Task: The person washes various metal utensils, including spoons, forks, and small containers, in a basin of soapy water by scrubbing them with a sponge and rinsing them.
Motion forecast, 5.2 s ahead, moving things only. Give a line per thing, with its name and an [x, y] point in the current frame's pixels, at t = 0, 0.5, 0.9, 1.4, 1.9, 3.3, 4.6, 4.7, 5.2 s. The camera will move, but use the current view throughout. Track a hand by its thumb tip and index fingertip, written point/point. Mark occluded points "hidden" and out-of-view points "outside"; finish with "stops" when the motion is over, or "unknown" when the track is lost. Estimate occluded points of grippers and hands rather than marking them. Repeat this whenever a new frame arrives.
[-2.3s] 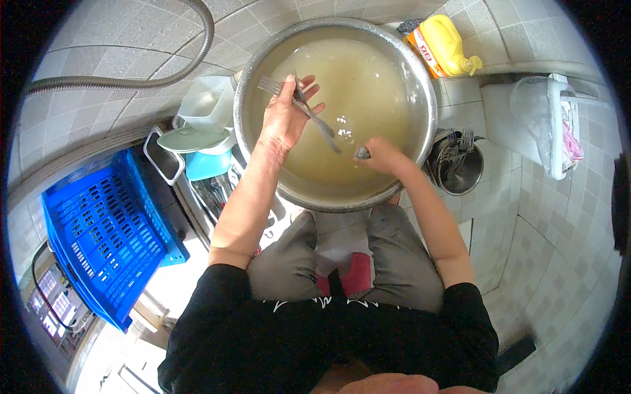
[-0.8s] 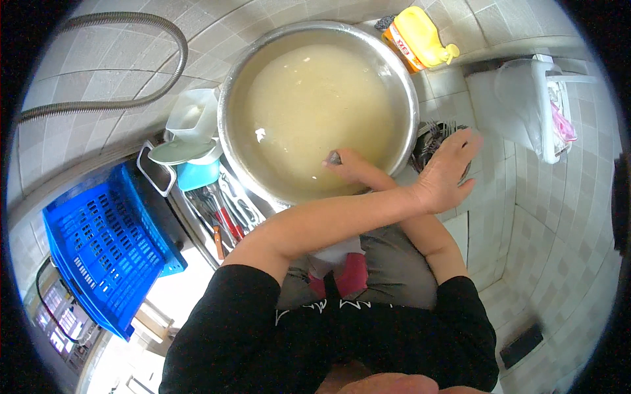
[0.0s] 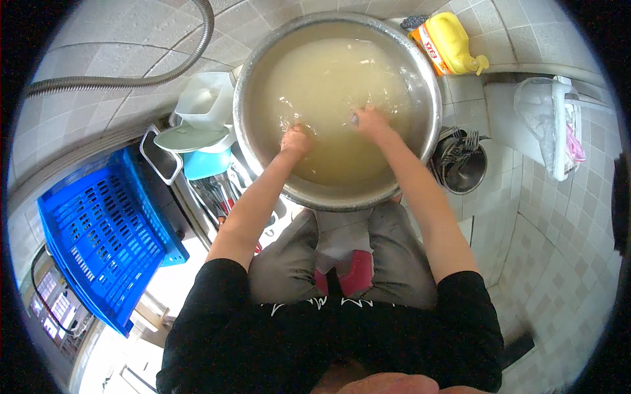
grey scouring sponge: [355, 120] [347, 165] [369, 141] [353, 147] [359, 142] [380, 92] [356, 123] [371, 103] hidden
metal fork: hidden hidden [345, 116] [326, 111] [322, 108] [346, 128] [306, 97] [298, 96] [304, 101]
left hand: [311, 138]/[304, 128] [328, 162]/[321, 153] [333, 131]/[329, 133] [324, 103]/[334, 110] [315, 99]/[323, 100] [348, 127]/[352, 140] [302, 91]/[313, 90] [295, 89]/[306, 88] [296, 92]/[306, 94]
right hand: [359, 125]/[361, 112] [357, 163]/[350, 152] [360, 143]/[357, 138] [342, 148]/[342, 147] [345, 138]/[345, 133] [376, 98]/[378, 88] [354, 127]/[354, 116] [368, 112]/[367, 100] [351, 130]/[347, 124]

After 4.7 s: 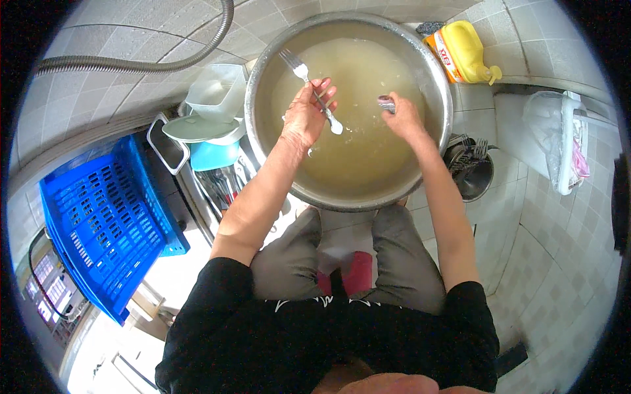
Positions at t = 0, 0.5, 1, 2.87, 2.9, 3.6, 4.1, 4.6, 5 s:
grey scouring sponge: [386, 104] hidden hidden [403, 121] [407, 119] [373, 121] [406, 101] [373, 119] [357, 135]
metal fork: [314, 92] [319, 98] [313, 114] [316, 98] [320, 97] [353, 120] [345, 123] [338, 112] [329, 87]
metal fork: hidden hidden hidden [380, 120] [380, 119] [349, 142] [356, 133] [374, 140] [354, 118]
left hand: [311, 84]/[323, 84] [311, 88]/[321, 90] [325, 107]/[331, 109] [327, 103]/[329, 108] [332, 102]/[334, 108] [363, 135]/[365, 137] [360, 136]/[363, 138] [354, 121]/[351, 132] [341, 92]/[342, 101]
right hand: [383, 113]/[383, 101] [364, 130]/[359, 123] [377, 145]/[374, 142] [395, 124]/[397, 119] [398, 120]/[400, 117] [386, 107]/[374, 111] [407, 96]/[409, 105] [365, 111]/[365, 118] [355, 134]/[355, 130]

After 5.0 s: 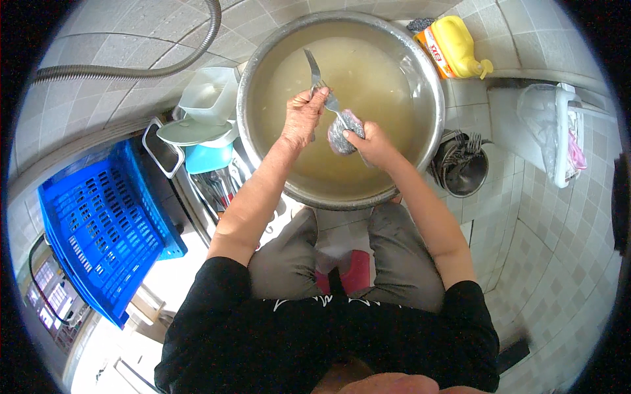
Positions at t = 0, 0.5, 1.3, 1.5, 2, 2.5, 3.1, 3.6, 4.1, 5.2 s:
grey scouring sponge: [344, 134] [337, 123] [345, 151] [364, 146] [335, 163] [342, 168] [378, 131] [362, 109] [357, 145] [363, 117]
metal fork: [314, 89] [307, 96] [311, 101] [318, 99] [434, 136] [467, 170] hidden hidden hidden hidden
metal fork: [340, 117] [319, 93] [315, 84] [329, 91] [443, 131] [471, 170] hidden hidden hidden hidden
left hand: [326, 92]/[328, 102] [321, 82]/[322, 94] [313, 76]/[329, 74] [324, 76]/[345, 77] [464, 129]/[450, 154] [476, 177]/[471, 169] [353, 108]/[354, 102] [298, 121]/[293, 106] [317, 153]/[319, 146] [332, 124]/[334, 131]
right hand: [342, 133]/[342, 130] [346, 134]/[348, 116] [336, 149]/[354, 151] [353, 138]/[361, 140] [333, 160]/[335, 150] [334, 167]/[341, 165] [374, 128]/[374, 125] [368, 116]/[371, 106] [355, 148]/[357, 142] [366, 118]/[358, 116]

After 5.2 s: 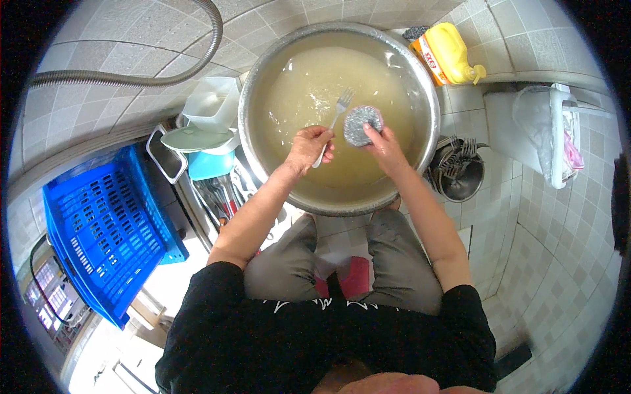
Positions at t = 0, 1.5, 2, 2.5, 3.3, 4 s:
grey scouring sponge: [363, 125] [341, 151] [375, 142] [370, 138] [363, 130] [380, 120]
metal fork: [331, 128] [334, 145] [315, 109] [325, 111] [343, 117] [362, 127]
metal fork: hidden hidden hidden hidden [325, 147] [344, 152]
left hand: [332, 132]/[335, 139] [329, 119]/[334, 125] [314, 110]/[311, 102] [321, 143]/[317, 137] [338, 138]/[340, 148] [355, 158]/[355, 166]
right hand: [366, 126]/[358, 124] [331, 158]/[333, 158] [366, 143]/[373, 146] [377, 150]/[379, 147] [362, 133]/[361, 130] [388, 115]/[384, 116]

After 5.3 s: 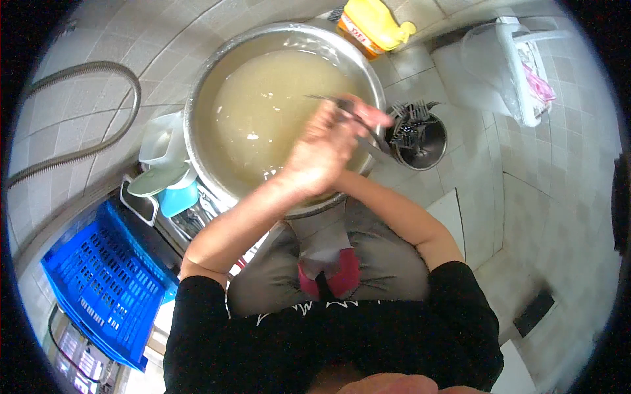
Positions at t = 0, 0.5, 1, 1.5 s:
grey scouring sponge: hidden [303, 181] [331, 156] [317, 91]
metal fork: [352, 133] [433, 150] hidden hidden
metal fork: [355, 117] [437, 149] hidden hidden
left hand: [357, 128]/[364, 110] [437, 159]/[443, 139] [322, 120]/[322, 95] [260, 146]/[250, 125]
right hand: [315, 147]/[324, 137] [303, 189]/[304, 181] [319, 142]/[323, 139] [317, 94]/[320, 80]

